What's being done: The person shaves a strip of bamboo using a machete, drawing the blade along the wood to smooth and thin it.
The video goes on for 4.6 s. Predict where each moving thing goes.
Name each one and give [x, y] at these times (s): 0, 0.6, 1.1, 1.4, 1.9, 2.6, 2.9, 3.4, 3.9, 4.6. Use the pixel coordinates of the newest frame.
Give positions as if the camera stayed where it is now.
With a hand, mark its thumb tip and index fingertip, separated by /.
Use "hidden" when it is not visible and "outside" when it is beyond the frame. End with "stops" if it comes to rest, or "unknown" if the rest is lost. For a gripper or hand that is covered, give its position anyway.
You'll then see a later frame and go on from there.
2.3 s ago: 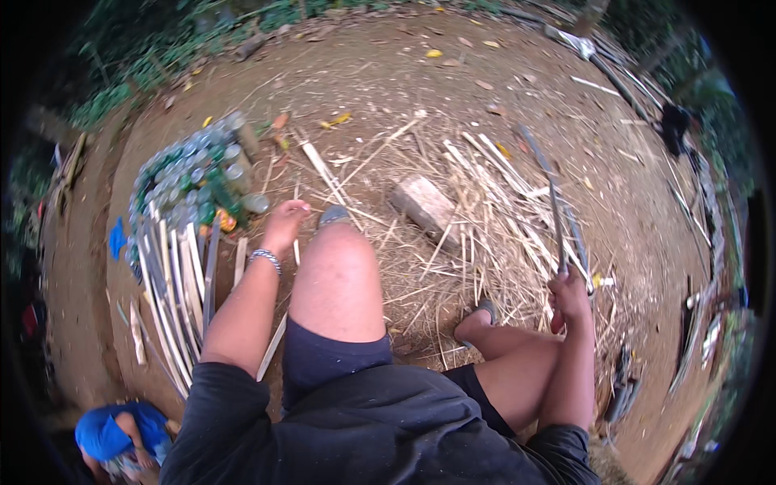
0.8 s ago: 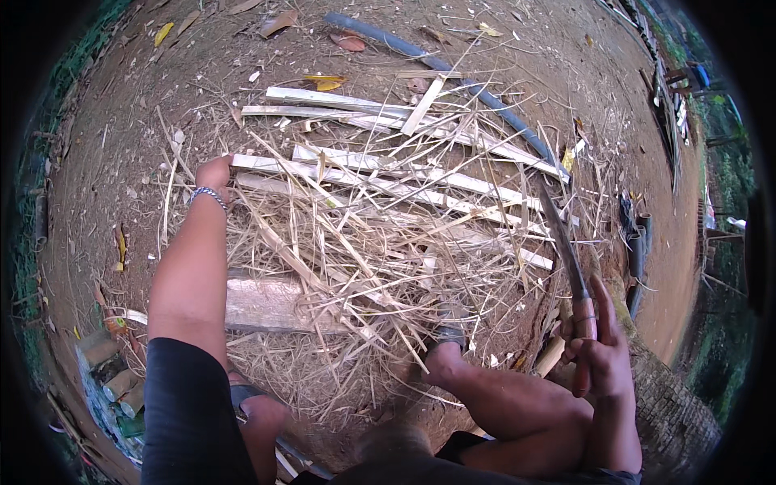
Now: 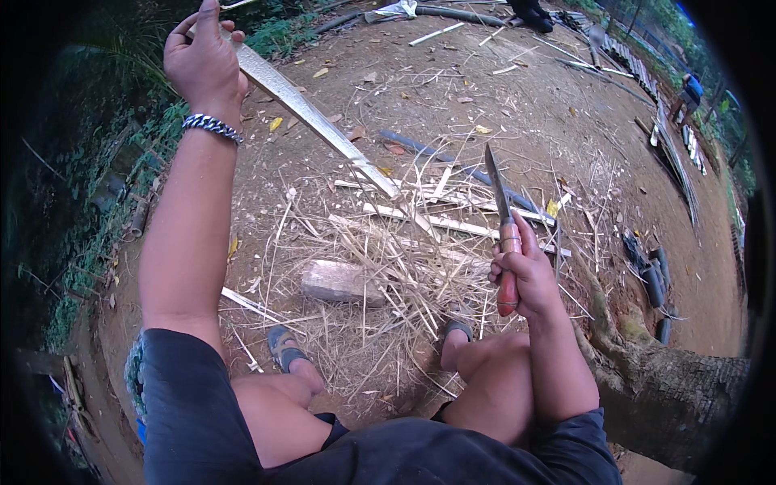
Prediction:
machete with reddish handle: [504, 222] [478, 238] [408, 254] [406, 261] [370, 323] [464, 264] [372, 296] [315, 322] [361, 330] [376, 319]
long flat bamboo strip: [325, 129] [239, 176] [180, 159] [202, 157] [174, 279] hidden hidden [132, 332] [85, 347] [127, 367]
right hand: [501, 257]/[511, 216] [471, 274]/[481, 226] [418, 310]/[424, 237] [428, 313]/[430, 249] [381, 342]/[390, 326] [469, 276]/[472, 273] [392, 317]/[396, 302] [339, 350]/[338, 330] [378, 342]/[386, 328] [388, 333]/[396, 322]

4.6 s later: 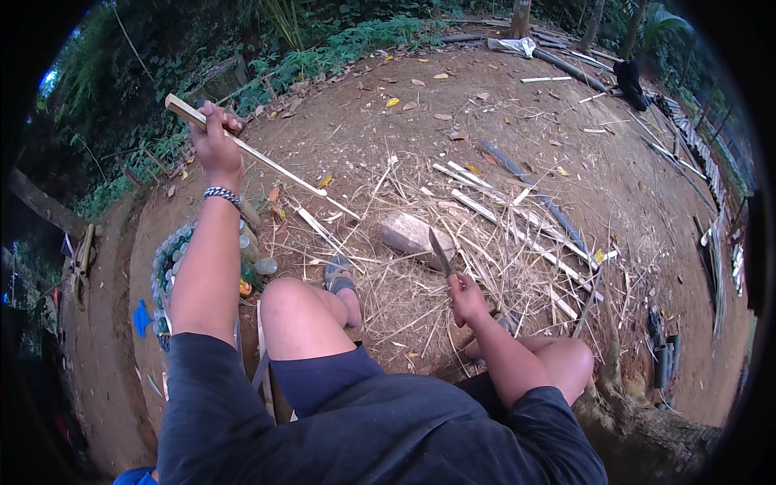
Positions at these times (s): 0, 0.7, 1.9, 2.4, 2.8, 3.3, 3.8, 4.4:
machete with reddish handle: [445, 266] [500, 225] [269, 281] [385, 281] [378, 273] [360, 266] [367, 247] [415, 249]
long flat bamboo strip: [269, 164] [290, 161] [309, 300] [336, 346] [331, 342] [322, 327] [319, 272] [333, 231]
left hand: [205, 104]/[218, 113] [100, 122]/[159, 91] [123, 422]/[167, 337] outside/[209, 395] outside/[208, 395] [163, 463]/[198, 377] [110, 399]/[159, 324] [82, 292]/[140, 250]
right hand: [452, 279]/[458, 277] [481, 262]/[483, 252] [356, 349]/[362, 322] [407, 337]/[412, 324] [399, 335]/[404, 323] [397, 323]/[402, 311] [388, 304]/[393, 300] [429, 285]/[434, 285]

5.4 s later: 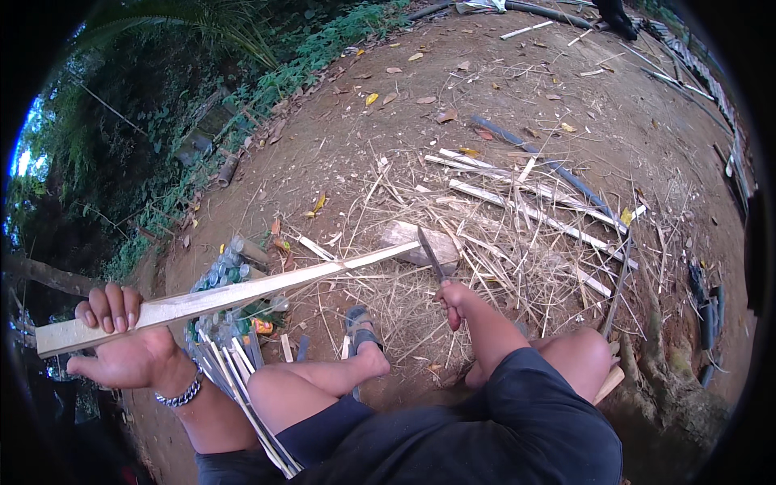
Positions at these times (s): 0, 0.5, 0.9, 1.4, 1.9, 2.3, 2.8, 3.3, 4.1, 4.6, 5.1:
machete with reddish handle: [436, 269] [373, 252] [295, 333] [288, 336] [360, 293] [378, 284] [355, 275] [432, 261] [356, 292] [289, 321] [387, 278]
long flat bamboo strip: [249, 291] [211, 343] [241, 425] [247, 416] [242, 384] [252, 375] [258, 319] [255, 294] [258, 370] [251, 383] [258, 349]
left hand: [62, 362]/[91, 327] [78, 403]/[99, 362] outside/[161, 458] outside/[159, 461] [125, 478]/[140, 437] [121, 480]/[135, 437] [81, 421]/[101, 379] [58, 371]/[87, 339] [125, 473]/[144, 435] outside/[151, 448] [113, 454]/[131, 414]
right hand: [433, 293]/[436, 296] [397, 315]/[405, 301] [361, 396]/[362, 371] [376, 382]/[381, 365] [396, 358]/[401, 341] [409, 334]/[412, 323] [409, 315]/[411, 304] [449, 295]/[453, 292] [385, 348]/[389, 336] [374, 353]/[377, 341] [414, 322]/[419, 315]

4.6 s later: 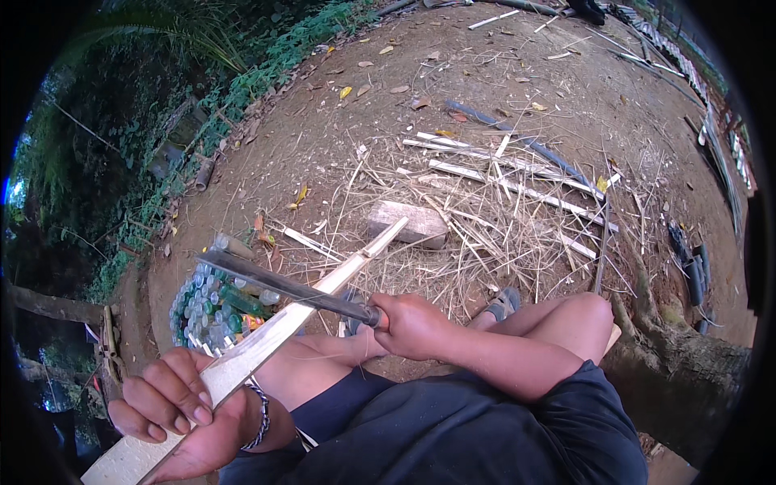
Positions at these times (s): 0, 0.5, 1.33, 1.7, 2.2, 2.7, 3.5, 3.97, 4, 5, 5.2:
machete with reddish handle: [297, 291] [390, 246] [419, 233] [437, 240] [440, 255] [269, 267] [350, 243] [347, 242] [351, 246] [365, 243] [386, 234]
long flat bamboo strip: [276, 330] [280, 297] [284, 257] [290, 258] [264, 257] [271, 275] [288, 274] stops
left hand: outside/[154, 424] [106, 437]/[130, 385] [51, 354]/[90, 317] [50, 341]/[87, 310] [64, 331]/[95, 300] [81, 386]/[108, 346] [88, 407]/[114, 363] [76, 402]/[110, 351] [76, 399]/[110, 350] [76, 396]/[108, 348] [73, 393]/[101, 343]
right hand: [387, 316]/[388, 305] [421, 288]/[425, 281] [442, 257]/[444, 256] [441, 263]/[447, 265] [437, 279]/[442, 280] [346, 310]/[350, 296] [403, 287]/[405, 277] [394, 295]/[394, 283] [398, 292]/[399, 282] [416, 278]/[418, 273] [418, 273]/[420, 268]

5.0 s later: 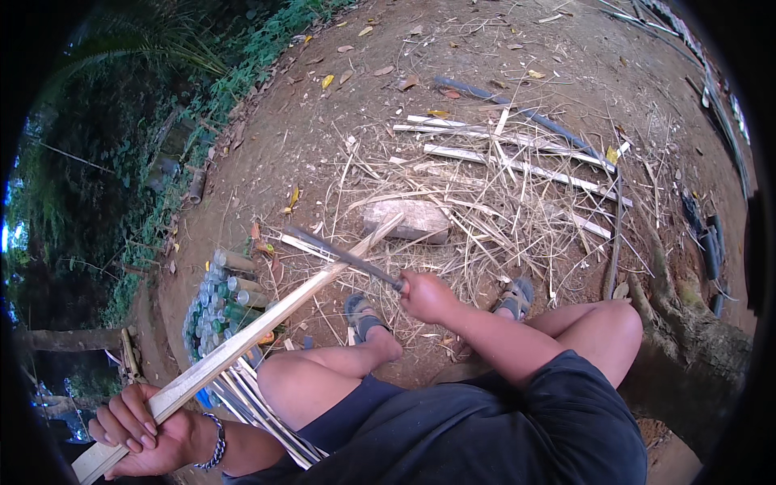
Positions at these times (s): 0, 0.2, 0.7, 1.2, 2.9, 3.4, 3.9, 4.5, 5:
machete with reddish handle: [352, 259] [374, 244] [401, 237] [449, 247] [280, 296] [419, 231] [424, 235] [324, 242] [245, 333]
long flat bamboo strip: [262, 325] [263, 321] [261, 305] [235, 297] [234, 354] [238, 312] [236, 295] [188, 357] [225, 399]
left hand: [109, 482]/[119, 445] [105, 478]/[112, 440] [84, 448]/[93, 411] [83, 402]/[90, 369] [119, 472]/[129, 443] [90, 427]/[104, 406] [72, 401]/[84, 378] [102, 440]/[109, 409] outside/[163, 466]
right hand: [411, 290]/[413, 283] [413, 283]/[415, 275] [435, 264]/[439, 260] [448, 276]/[456, 275] [367, 313]/[369, 300] [435, 264]/[441, 262] [433, 258]/[438, 264] [369, 304]/[376, 296] [337, 378]/[336, 359]

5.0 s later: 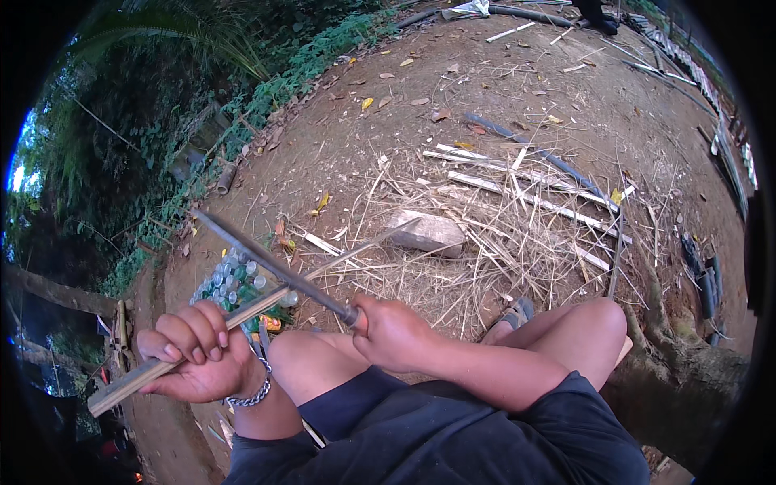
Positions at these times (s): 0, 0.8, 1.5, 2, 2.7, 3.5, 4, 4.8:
machete with reddish handle: [285, 274] [309, 267] [312, 255] [411, 235] [422, 240] [301, 258] [408, 232] [434, 235]
long flat bamboo strip: [273, 297] [289, 281] [305, 250] [306, 248] [300, 248] [284, 257] [288, 254] [289, 244]
left hand: [136, 391]/[174, 355] [130, 389]/[170, 354] [104, 343]/[146, 320] [85, 329]/[128, 308] [75, 308]/[115, 281] [109, 338]/[137, 310] [109, 340]/[136, 309] [90, 303]/[121, 280]
right hand: [360, 330]/[361, 313] [374, 312]/[371, 299] [382, 290]/[384, 283] [427, 267]/[430, 262] [436, 266]/[442, 269] [361, 296]/[362, 285] [422, 272]/[426, 269] [439, 256]/[442, 265]

